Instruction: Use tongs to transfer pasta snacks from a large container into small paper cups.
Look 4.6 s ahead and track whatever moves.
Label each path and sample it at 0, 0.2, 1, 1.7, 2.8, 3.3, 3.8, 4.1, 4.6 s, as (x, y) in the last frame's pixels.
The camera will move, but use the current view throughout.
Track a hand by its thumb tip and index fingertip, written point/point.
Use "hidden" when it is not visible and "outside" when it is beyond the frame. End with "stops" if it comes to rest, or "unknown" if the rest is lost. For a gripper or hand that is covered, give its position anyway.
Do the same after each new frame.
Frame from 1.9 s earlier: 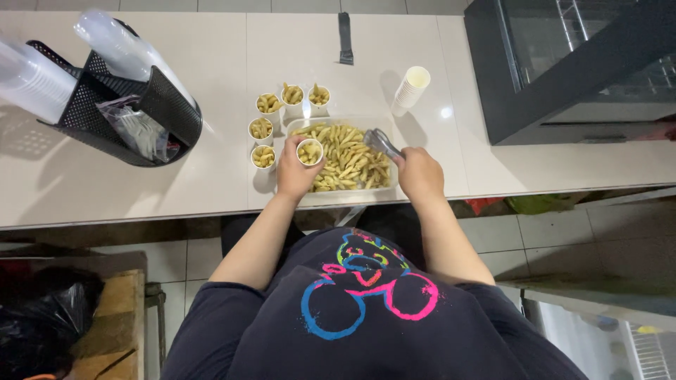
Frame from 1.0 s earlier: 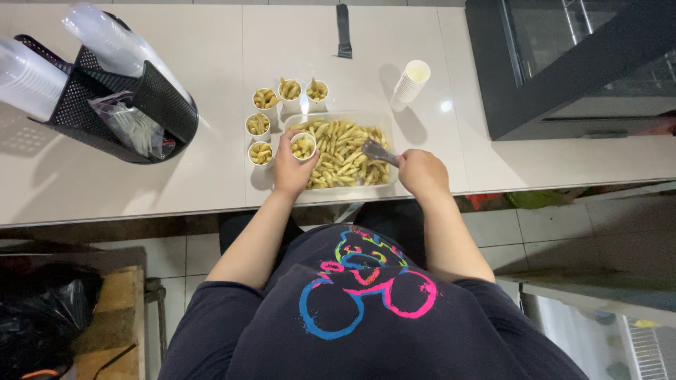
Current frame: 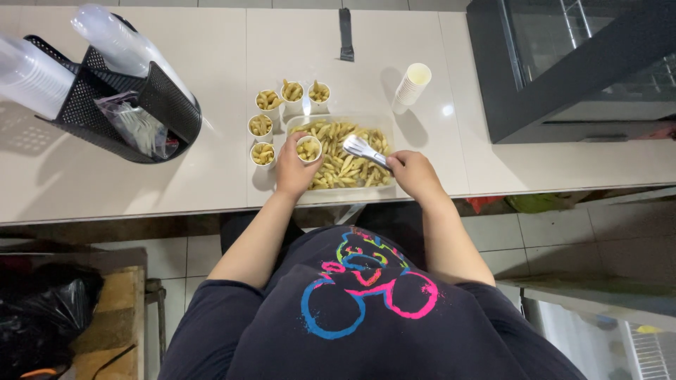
metal tongs: (370, 152) (371, 151) (363, 162) (360, 141) (335, 150) (339, 144) (341, 146) (343, 147) (323, 157)
right hand: (389, 159)/(388, 162) (391, 158)/(390, 160) (374, 165)/(384, 172) (380, 153)/(379, 148) (353, 163)/(355, 156) (358, 159)/(357, 153) (359, 158)/(361, 151) (364, 159)/(365, 152) (342, 169)/(342, 161)

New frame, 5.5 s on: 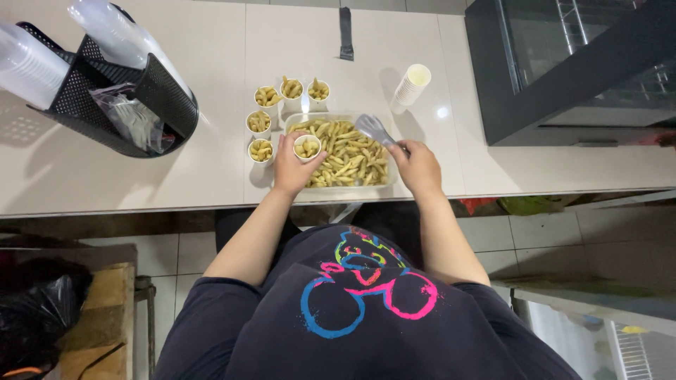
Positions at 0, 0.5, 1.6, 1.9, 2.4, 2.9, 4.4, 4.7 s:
metal tongs: (381, 136) (375, 161) (368, 163) (370, 151) (338, 150) (346, 144) (369, 158) (343, 169)
right hand: (390, 146)/(398, 147) (386, 164)/(396, 171) (379, 166)/(388, 172) (384, 158)/(393, 164) (356, 160)/(361, 160) (364, 156)/(367, 157) (381, 165)/(383, 161) (358, 176)/(358, 169)

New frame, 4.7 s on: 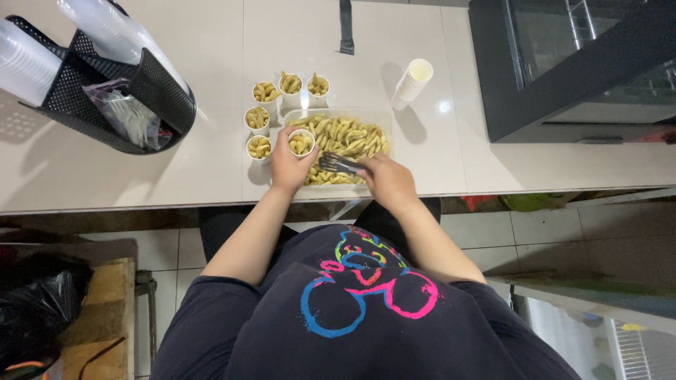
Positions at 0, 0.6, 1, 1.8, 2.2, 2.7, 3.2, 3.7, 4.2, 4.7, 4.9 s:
metal tongs: (344, 166) (345, 160) (357, 138) (362, 138) (388, 146) (346, 163) (375, 126) (360, 130) (355, 137) (364, 149) (373, 141)
right hand: (359, 172)/(360, 165) (360, 168)/(363, 165) (374, 151)/(375, 144) (378, 152)/(379, 145) (398, 154)/(402, 154) (362, 176)/(362, 172) (387, 141)/(390, 133) (373, 146)/(376, 135) (373, 151)/(372, 141) (379, 157)/(381, 153) (389, 151)/(390, 147)

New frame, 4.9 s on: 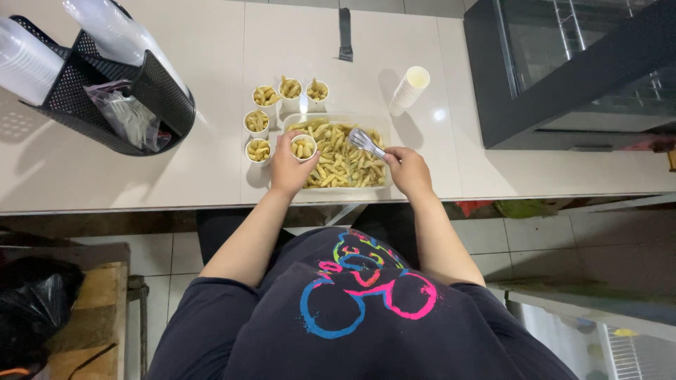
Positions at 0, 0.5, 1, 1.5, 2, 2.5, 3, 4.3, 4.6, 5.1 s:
metal tongs: (371, 146) (354, 159) (346, 142) (333, 150) (330, 155) (332, 150) (352, 149) (341, 154) (337, 155) (369, 146)
right hand: (386, 155)/(387, 151) (367, 168)/(367, 164) (365, 156)/(365, 148) (353, 163)/(352, 153) (351, 166)/(349, 156) (352, 166)/(351, 154) (366, 161)/(366, 152) (362, 163)/(358, 157) (357, 165)/(355, 158) (382, 159)/(385, 152)

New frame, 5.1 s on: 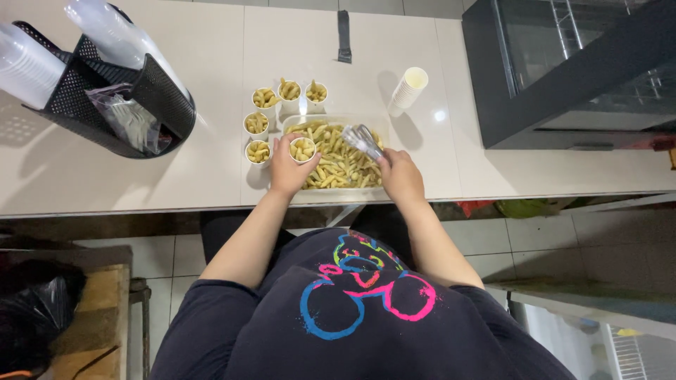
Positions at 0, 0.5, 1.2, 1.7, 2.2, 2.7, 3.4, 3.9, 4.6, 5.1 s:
metal tongs: (368, 146) (360, 164) (387, 168) stops
paper cup of pasta snacks: (302, 150) (305, 151) (307, 155) (329, 140) (358, 86) (351, 86) stops
stack of white paper cups: (408, 91) (408, 91) (408, 91) (408, 91) (408, 91) (408, 91) (408, 91) (408, 91) (411, 84) (426, 86)
left hand: (318, 155)/(299, 138) (320, 158)/(302, 140) (323, 161)/(304, 142) (347, 152)/(332, 124) (342, 118)/(323, 94) (341, 113)/(328, 96) (339, 116)/(330, 106) (362, 125)/(358, 114) (397, 156)/(396, 145) (388, 157)/(388, 142)
right hand: (381, 159)/(385, 152) (367, 181)/(378, 156) (343, 183)/(343, 154) (325, 154)/(331, 125) (347, 99)/(364, 75) (344, 94)/(358, 76) (337, 95)/(359, 60) (404, 110)/(422, 92) (394, 94)/(419, 84) (412, 109)/(441, 83)

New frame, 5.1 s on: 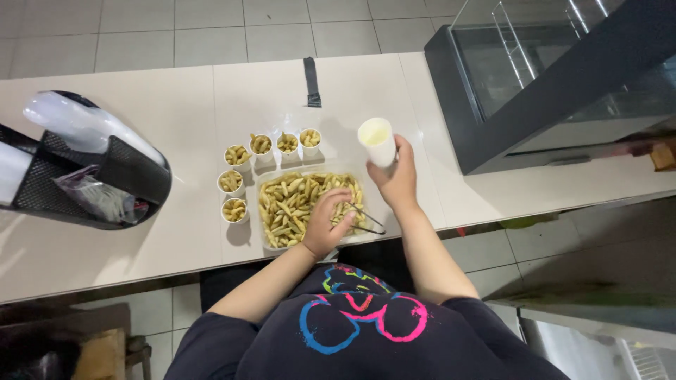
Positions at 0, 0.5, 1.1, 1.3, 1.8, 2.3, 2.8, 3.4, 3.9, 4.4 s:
metal tongs: (358, 220) (358, 220) (358, 220) (358, 220) (358, 220) (358, 220) (358, 220) (358, 220) (358, 220) (333, 218)
stack of white paper cups: (378, 141) (337, 244) (331, 251) (325, 264) (333, 266) (400, 196) (385, 163) (388, 153) (393, 155) (393, 155)
empty white paper cup: hidden hidden (312, 239) (298, 253) (295, 263) (338, 218) (355, 181) (353, 184) (314, 186) (278, 210)
left hand: (352, 214)/(349, 200) (311, 248)/(309, 240) (303, 256)/(305, 250) (307, 259)/(291, 236) (310, 280)/(307, 241) (358, 233)/(342, 199) (369, 194)/(358, 168) (367, 197)/(358, 170) (331, 197)/(309, 173) (295, 218)/(273, 197)
right hand: (370, 163)/(392, 137) (344, 273)/(345, 233) (339, 283)/(343, 237) (334, 291)/(335, 247) (336, 290)/(335, 249) (383, 217)/(409, 187) (371, 174)/(395, 154) (374, 165)/(397, 147) (375, 198)/(386, 191) (344, 240)/(352, 214)

